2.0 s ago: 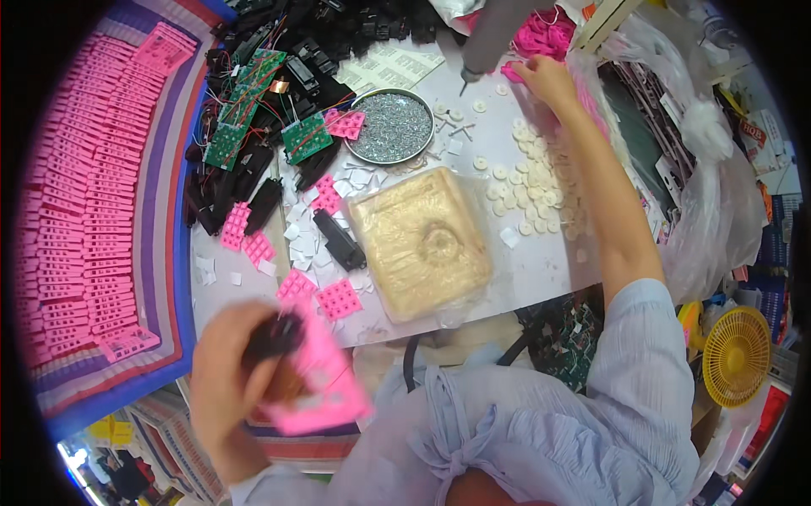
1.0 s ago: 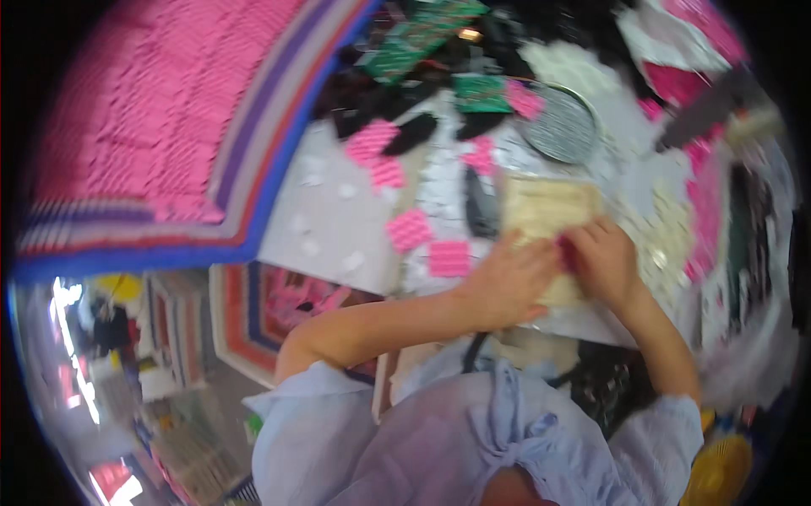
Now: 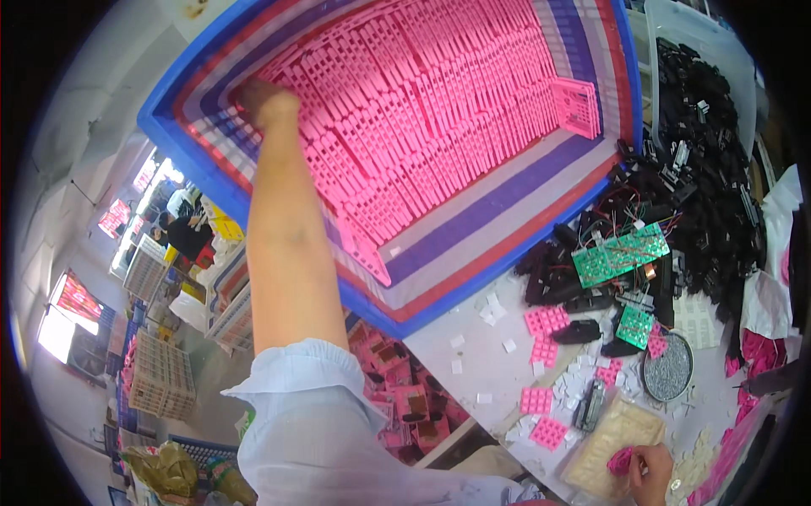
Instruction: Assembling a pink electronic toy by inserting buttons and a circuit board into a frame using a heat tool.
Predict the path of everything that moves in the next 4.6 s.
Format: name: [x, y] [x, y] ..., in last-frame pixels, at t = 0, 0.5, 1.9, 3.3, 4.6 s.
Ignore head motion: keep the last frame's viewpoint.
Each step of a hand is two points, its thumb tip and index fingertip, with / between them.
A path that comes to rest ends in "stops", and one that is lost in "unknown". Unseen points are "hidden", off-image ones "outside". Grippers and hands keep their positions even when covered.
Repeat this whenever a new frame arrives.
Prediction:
left hand: [288, 86]/[252, 79] [263, 73]/[256, 72] [293, 84]/[272, 55] [302, 72]/[273, 58] [289, 79]/[274, 66]
right hand: [636, 456]/[636, 451] [634, 434]/[635, 426] [612, 448]/[613, 441] [559, 408]/[559, 401] [562, 431]/[564, 425]

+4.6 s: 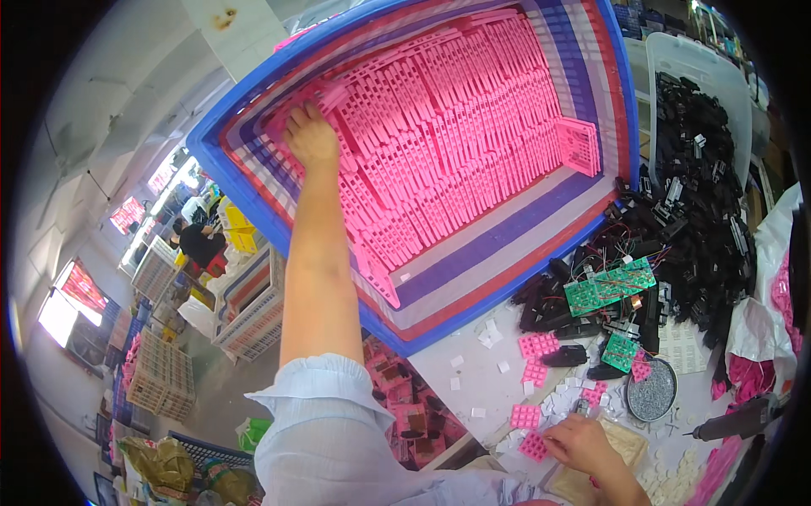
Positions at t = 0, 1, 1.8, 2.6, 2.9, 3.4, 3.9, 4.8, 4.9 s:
pair of pink plastic frames: [310, 104] [307, 108] [311, 105] [314, 116] [304, 117] [299, 124] [428, 168] [456, 256] [456, 256]
left hand: [319, 114]/[306, 100] [325, 113]/[322, 94] [335, 115]/[331, 97] [363, 151]/[318, 157] [359, 137]/[322, 147] [354, 126]/[327, 129] [359, 142]/[318, 139] [350, 146]/[304, 139] [349, 146]/[302, 138]
right hand: [547, 444]/[550, 439] [505, 298]/[502, 284] [353, 85]/[355, 92] [335, 100]/[335, 103] [323, 99]/[324, 104] [331, 112]/[329, 107] [466, 169]/[455, 167] [489, 263]/[493, 255] [488, 268]/[492, 258]

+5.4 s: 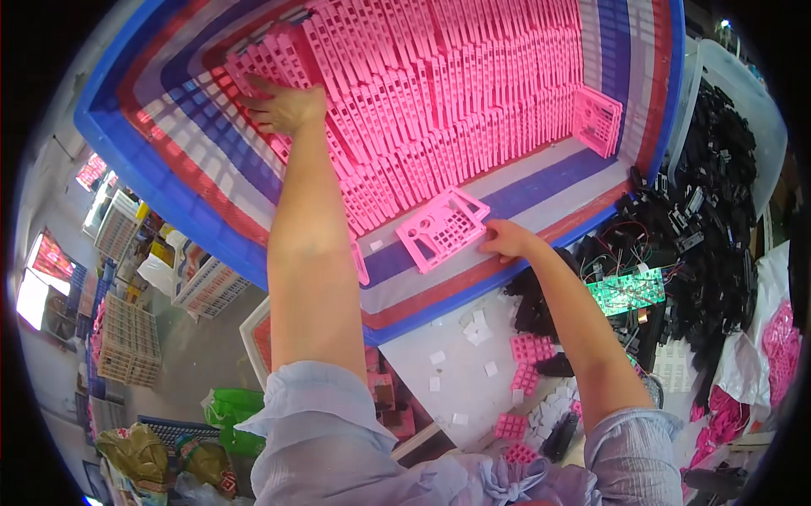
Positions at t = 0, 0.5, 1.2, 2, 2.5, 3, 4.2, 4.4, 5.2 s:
stack of pink plastic frames: [272, 66] [270, 61] [270, 60] [270, 56] [271, 47] [280, 53] [301, 118] [305, 153] [396, 242]
left hand: [309, 88]/[244, 77] [309, 84]/[239, 81] [309, 85]/[236, 85] [311, 79]/[251, 69] [317, 73]/[259, 54] [314, 88]/[259, 73] [355, 168]/[325, 149] [361, 199]/[328, 186] [423, 280]/[385, 263]
right hand: [479, 249]/[483, 236] [481, 251]/[482, 233] [482, 257]/[484, 227] [484, 260]/[487, 226] [484, 259]/[486, 225] [471, 228]/[470, 198] [354, 81]/[356, 79] [352, 88]/[345, 67] [391, 124]/[395, 128]

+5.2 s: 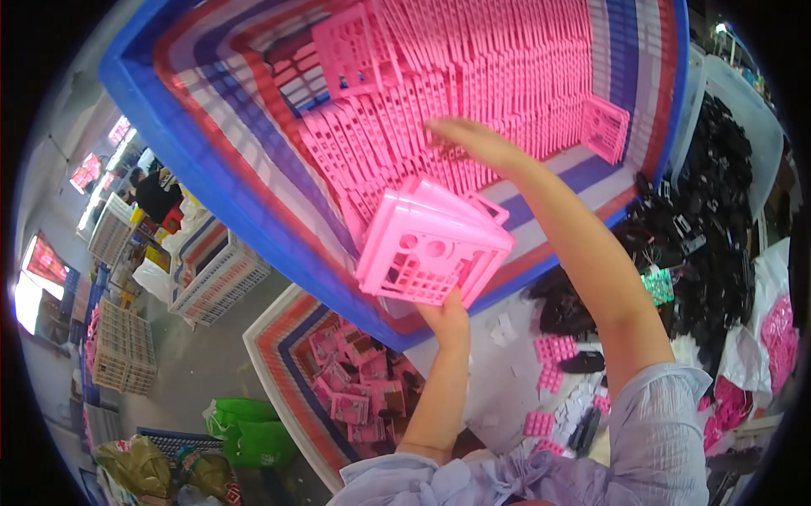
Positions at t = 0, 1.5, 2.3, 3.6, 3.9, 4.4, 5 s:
pair of pink plastic frames: [487, 210] [487, 210] [471, 238] [481, 260] [481, 260] [481, 260] hidden
stack of pink plastic frames: [431, 247] [452, 321] [442, 395] [483, 208] [468, 207] stops
single pink plastic frame: [352, 221] [352, 221] [352, 221] [352, 221] [352, 221] [399, 258] [397, 171]
left hand: [453, 284]/[413, 268] [394, 351]/[409, 325] [403, 368]/[423, 347] [455, 194]/[456, 201] [428, 194]/[420, 187] [361, 209]/[353, 199] [359, 130]/[362, 125]
right hand: [429, 128]/[426, 132] [490, 341]/[490, 305] [480, 227]/[484, 213] [509, 221]/[501, 238] [485, 233]/[481, 238] [506, 212]/[525, 196] [493, 226]/[503, 215]

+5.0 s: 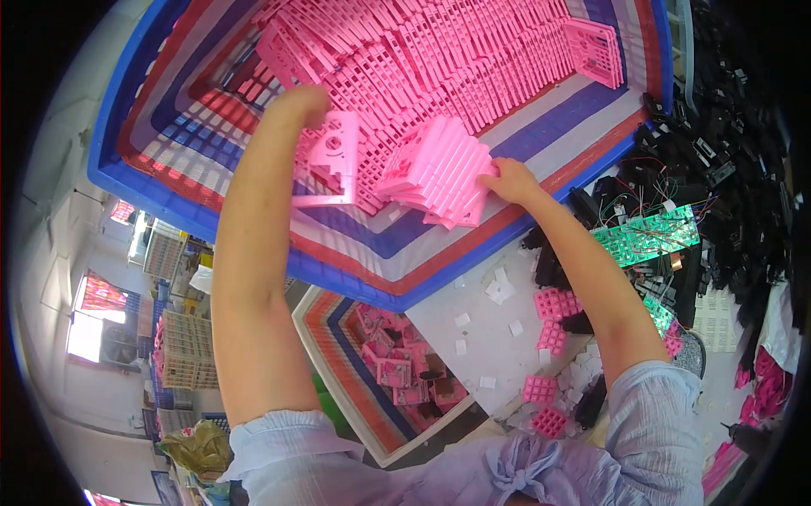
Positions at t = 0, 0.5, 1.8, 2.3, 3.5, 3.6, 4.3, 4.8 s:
stack of pink plastic frames: [437, 171] [443, 180] [405, 200] stops
single pink plastic frame: [327, 158] [401, 164] hidden hidden hidden hidden hidden hidden
stack of pink plastic frames: hidden hidden [260, 19] [260, 19] [260, 19] [260, 19] [276, 11] [280, 16]
left hand: [321, 122]/[326, 117] [411, 131]/[397, 142] [347, 112]/[333, 121] [303, 1]/[254, 15] [353, 1]/outside [350, 1]/outside [339, 5]/[259, 2] [335, 10]/[263, 7]
right hand: [481, 179]/[495, 165] [488, 175]/[494, 180] [460, 231]/[460, 227] [472, 236]/[468, 228] stops

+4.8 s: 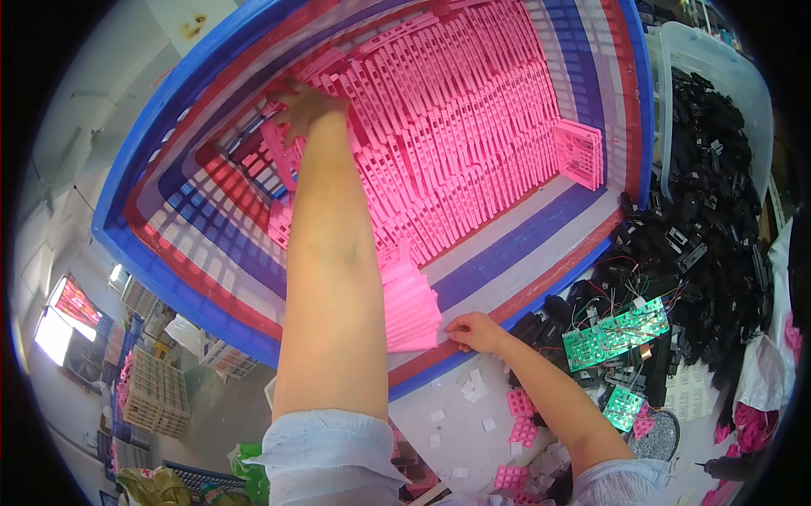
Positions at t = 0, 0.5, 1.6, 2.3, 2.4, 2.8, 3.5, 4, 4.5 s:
stack of pink plastic frames: [304, 121] [313, 109] [240, 154] [243, 140] [243, 140] [217, 161] [477, 199] [523, 242] [501, 257]
left hand: [348, 100]/[282, 81] [330, 107]/[261, 93] [337, 119]/[270, 103] [332, 127]/[266, 123] [333, 131]/[267, 128] [330, 151]/[262, 144] [475, 197]/[418, 113] [508, 218]/[511, 199] [511, 198]/[493, 188]
right hand: [453, 336]/[449, 332] [453, 335]/[448, 332] [397, 209]/[399, 197] [488, 242]/[485, 243] [488, 243]/[485, 244] [476, 240]/[474, 235] [525, 243]/[536, 176] [529, 264]/[569, 242] [490, 269]/[539, 255]

